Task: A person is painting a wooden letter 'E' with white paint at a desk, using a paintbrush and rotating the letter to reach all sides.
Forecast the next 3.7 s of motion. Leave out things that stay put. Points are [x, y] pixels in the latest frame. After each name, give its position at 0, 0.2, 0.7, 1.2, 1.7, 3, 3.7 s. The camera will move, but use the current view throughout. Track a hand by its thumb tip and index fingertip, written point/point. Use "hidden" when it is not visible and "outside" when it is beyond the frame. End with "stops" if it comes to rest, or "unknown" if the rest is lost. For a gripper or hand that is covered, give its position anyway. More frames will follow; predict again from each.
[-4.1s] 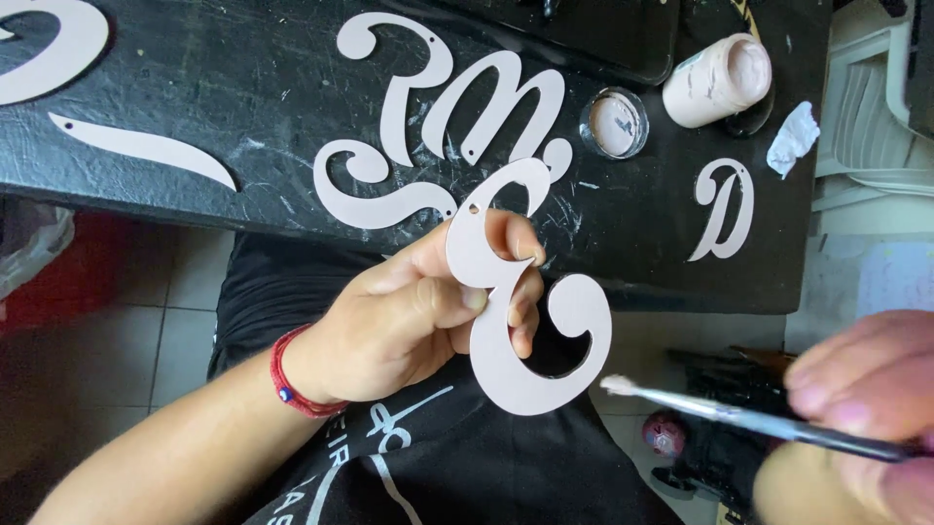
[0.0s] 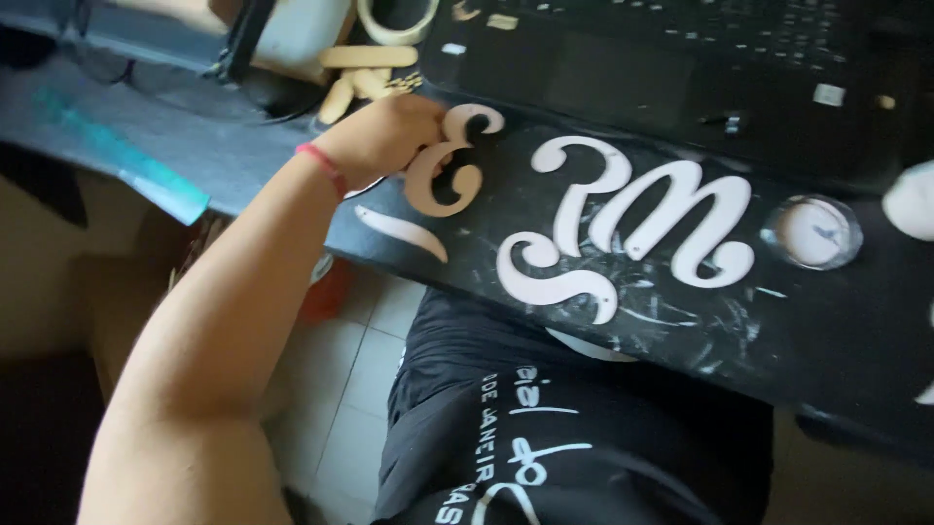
white wooden letter E: [435, 157] [408, 181] outside outside outside outside outside
left hand: [435, 141]/[428, 156] [391, 169]/[397, 178] outside outside outside outside outside

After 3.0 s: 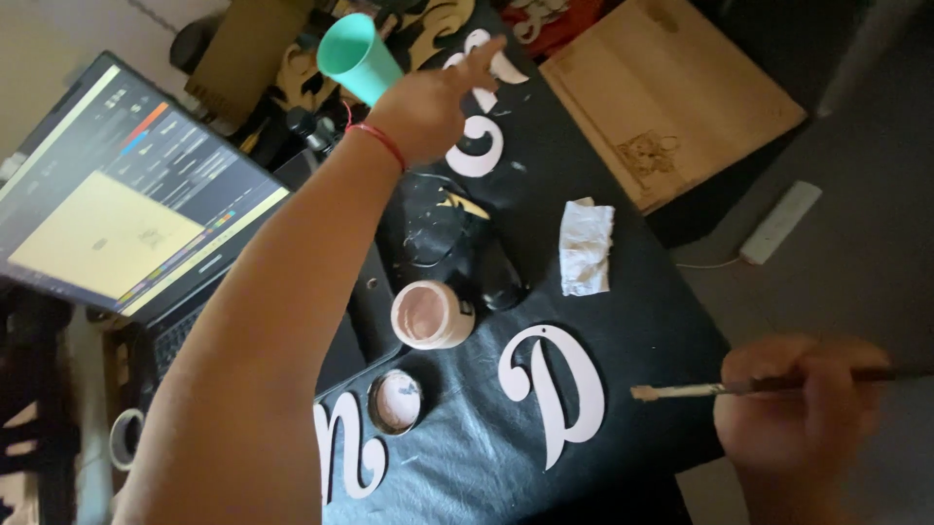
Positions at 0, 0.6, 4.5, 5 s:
white wooden letter E: [467, 143] [449, 129] hidden hidden
left hand: [438, 116]/[495, 41] [454, 187]/[495, 179] outside outside

